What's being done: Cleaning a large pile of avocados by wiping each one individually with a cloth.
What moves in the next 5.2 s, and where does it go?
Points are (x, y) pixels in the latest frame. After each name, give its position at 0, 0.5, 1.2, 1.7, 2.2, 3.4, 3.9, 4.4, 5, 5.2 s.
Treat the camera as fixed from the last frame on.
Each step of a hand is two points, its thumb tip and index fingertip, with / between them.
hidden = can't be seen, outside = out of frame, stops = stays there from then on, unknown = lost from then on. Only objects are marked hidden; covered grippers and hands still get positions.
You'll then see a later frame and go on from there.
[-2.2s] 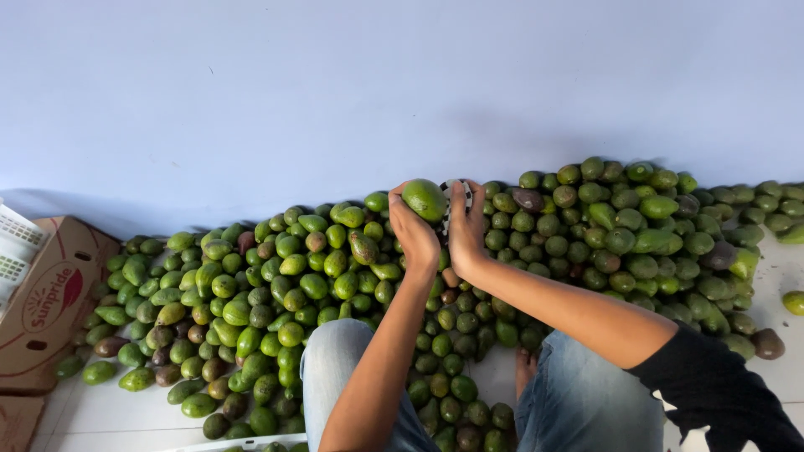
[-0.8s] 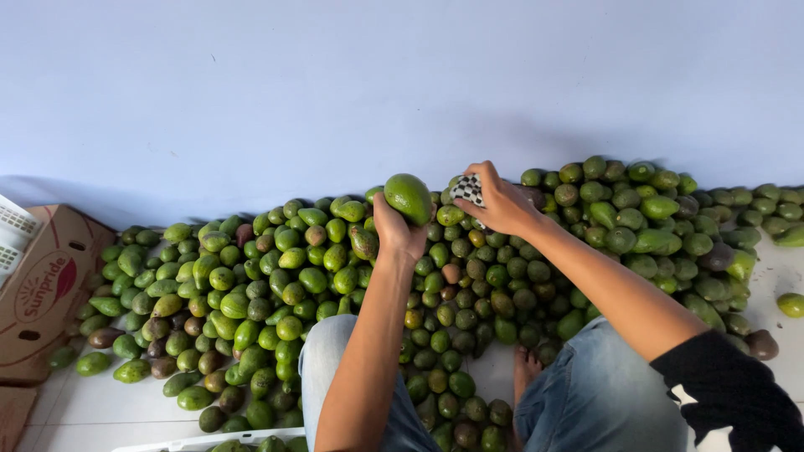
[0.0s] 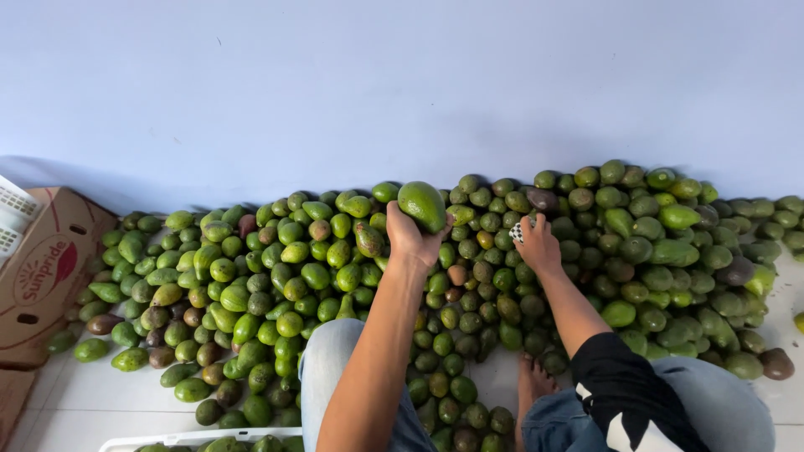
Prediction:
black-and-white checkered cloth: (519, 231) (527, 238) (537, 246) stops
large bright green avocado: (422, 206) (418, 206) (293, 282) hidden hidden hidden hidden hidden hidden hidden
dark green oval avocado: (464, 389) (464, 389) (464, 389) (464, 389) (464, 389) (464, 389) hidden hidden (460, 259) (461, 241)
left hand: (392, 192)/(413, 195) (390, 196)/(409, 195) (275, 282)/(288, 262) unknown
right hand: (517, 241)/(529, 228) (511, 256)/(521, 248) (316, 278)/(296, 259) outside outside (487, 380)/(501, 388) (437, 369)/(470, 363) (438, 368)/(467, 371) (479, 252)/(458, 245) (472, 234)/(464, 222)

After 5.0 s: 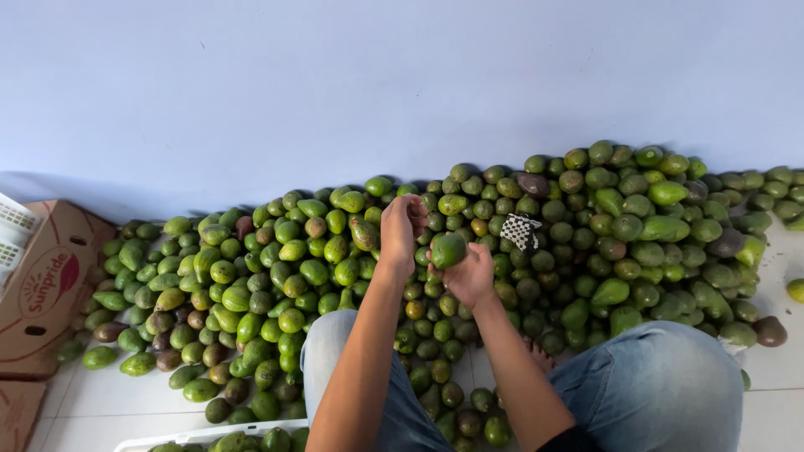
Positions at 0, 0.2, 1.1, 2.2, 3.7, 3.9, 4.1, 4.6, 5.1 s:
black-and-white checkered cloth: (519, 231) (519, 231) (517, 227) (457, 194) (462, 174) (459, 175) (459, 183) (454, 186) (445, 195)
dark green oval avocado: (447, 250) (443, 232) (410, 218) (424, 218) (443, 204) (443, 203) (432, 197) (432, 199) (422, 195)
left hand: (409, 196)/(421, 200) (414, 196)/(426, 200) (385, 194)/(398, 202) (402, 188)/(429, 190) (405, 185)/(438, 187) (406, 185)/(439, 187) (391, 185)/(426, 180) stops
right hand: (467, 241)/(447, 236) (457, 224)/(449, 213) (496, 249)/(504, 250) (446, 181)/(452, 170) (460, 162)/(460, 166) (462, 162)/(458, 165) (454, 174)/(456, 169) (449, 177)/(456, 166) (432, 197)/(444, 178)

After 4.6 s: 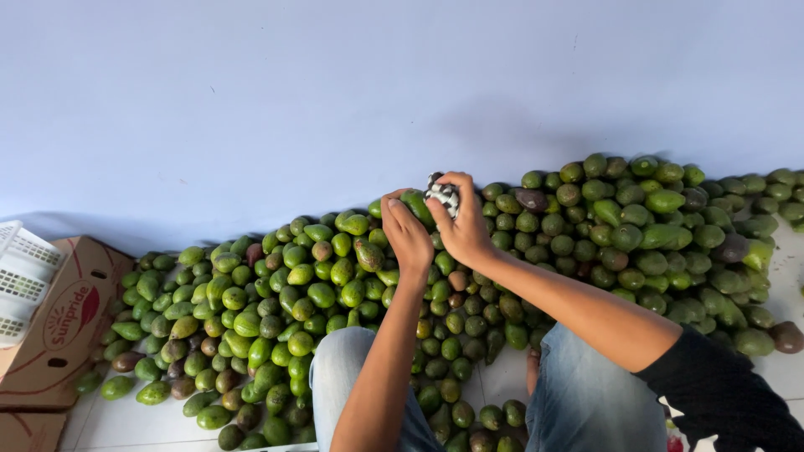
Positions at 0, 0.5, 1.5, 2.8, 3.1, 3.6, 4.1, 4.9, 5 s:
right hand: (437, 188)/(444, 177) (422, 207)/(433, 189) (452, 185)/(452, 179) (426, 191)/(432, 176) (433, 185)/(437, 174) (426, 195)/(431, 181) (425, 196)/(431, 183) (438, 180)/(438, 177) (439, 181)/(439, 177)

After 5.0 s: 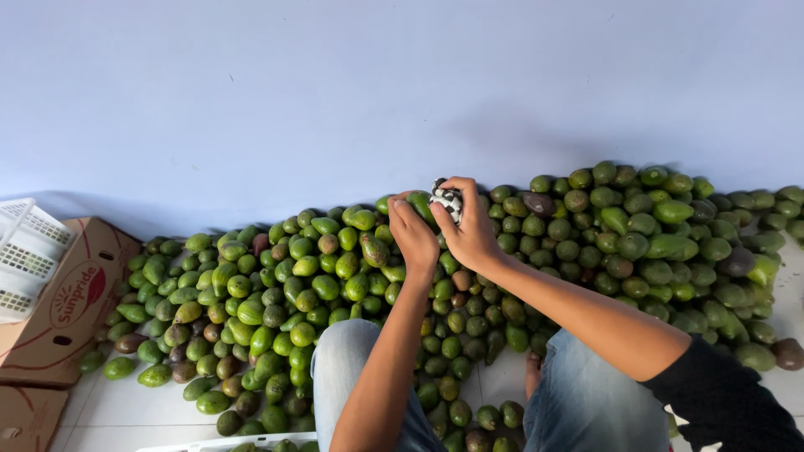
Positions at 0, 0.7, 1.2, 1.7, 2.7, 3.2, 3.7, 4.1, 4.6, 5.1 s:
black-and-white checkered cloth: (446, 201) (465, 193) (454, 208) (440, 203) (468, 209) (474, 195) (458, 195) (468, 190) (457, 202) (467, 189)
dark green oval avocado: (422, 207) (436, 209) (434, 212) (439, 211) (450, 211) (458, 214) (431, 208) stops
left hand: (393, 201)/(420, 198) (405, 203)/(432, 197) (405, 200)/(425, 199) (423, 205)/(441, 211) (415, 186)/(437, 200) (424, 196)/(450, 198) (405, 202)/(435, 193) stops
right hand: (457, 182)/(456, 178) (467, 186)/(468, 178) (446, 177)/(467, 178) (426, 214)/(429, 192) (478, 168)/(487, 184) (485, 154)/(495, 169) (463, 174)/(466, 167) (456, 188)/(463, 173) (437, 206)/(454, 182) (464, 179)/(473, 166)

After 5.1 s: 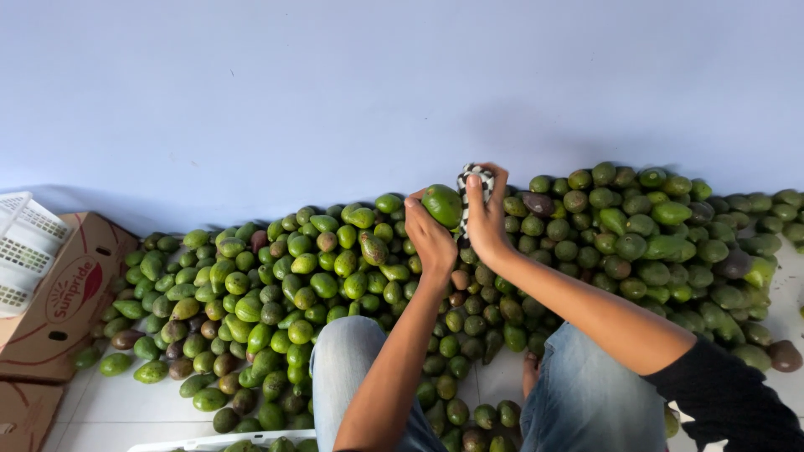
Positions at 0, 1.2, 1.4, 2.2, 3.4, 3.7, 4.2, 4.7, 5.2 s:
black-and-white checkered cloth: (472, 187) (465, 186) (468, 185) (463, 217) (474, 194) (478, 185) (449, 232) (491, 230) (519, 242)
dark green oval avocado: (441, 206) (443, 208) (460, 217) (434, 207) (446, 209) (451, 208) (414, 203) stops
left hand: (405, 201)/(441, 197) (410, 195)/(439, 200) (426, 199)/(452, 210) (416, 195)/(437, 199) (418, 194)/(449, 203) (423, 196)/(448, 205) (387, 185)/(410, 194) (383, 202)/(401, 204) (384, 205)/(403, 205)
right hand: (470, 177)/(479, 164) (454, 173)/(452, 173) (452, 180)/(451, 182) (451, 233)/(448, 206) (459, 183)/(465, 172) (454, 190)/(461, 172) (435, 246)/(433, 213) (500, 237)/(482, 212) (524, 260)/(531, 243)

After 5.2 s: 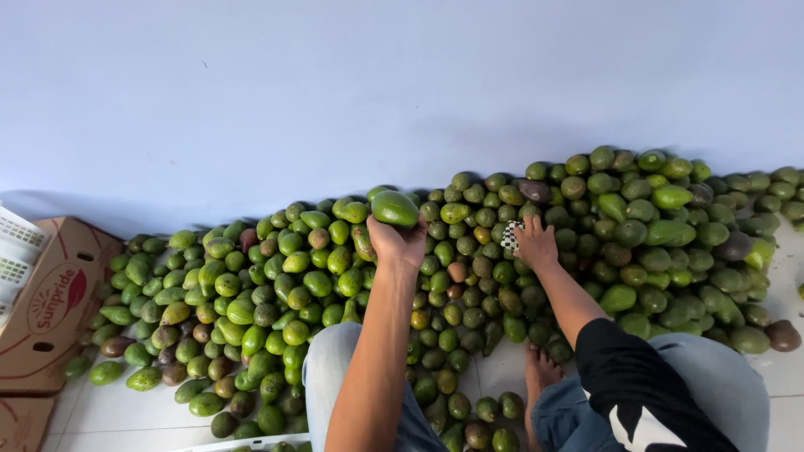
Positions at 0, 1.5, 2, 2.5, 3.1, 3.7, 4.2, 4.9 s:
dark green oval avocado: (394, 210) (289, 297) hidden hidden hidden hidden hidden hidden
small dull green avocado: (511, 406) (511, 406) (511, 406) (511, 406) hidden hidden (486, 359) (485, 356)
right hand: (517, 251)/(523, 234) (303, 309)/(277, 282) outside outside (456, 298)/(462, 306) (482, 355)/(505, 368) (456, 353)/(481, 350) (449, 354)/(468, 356)

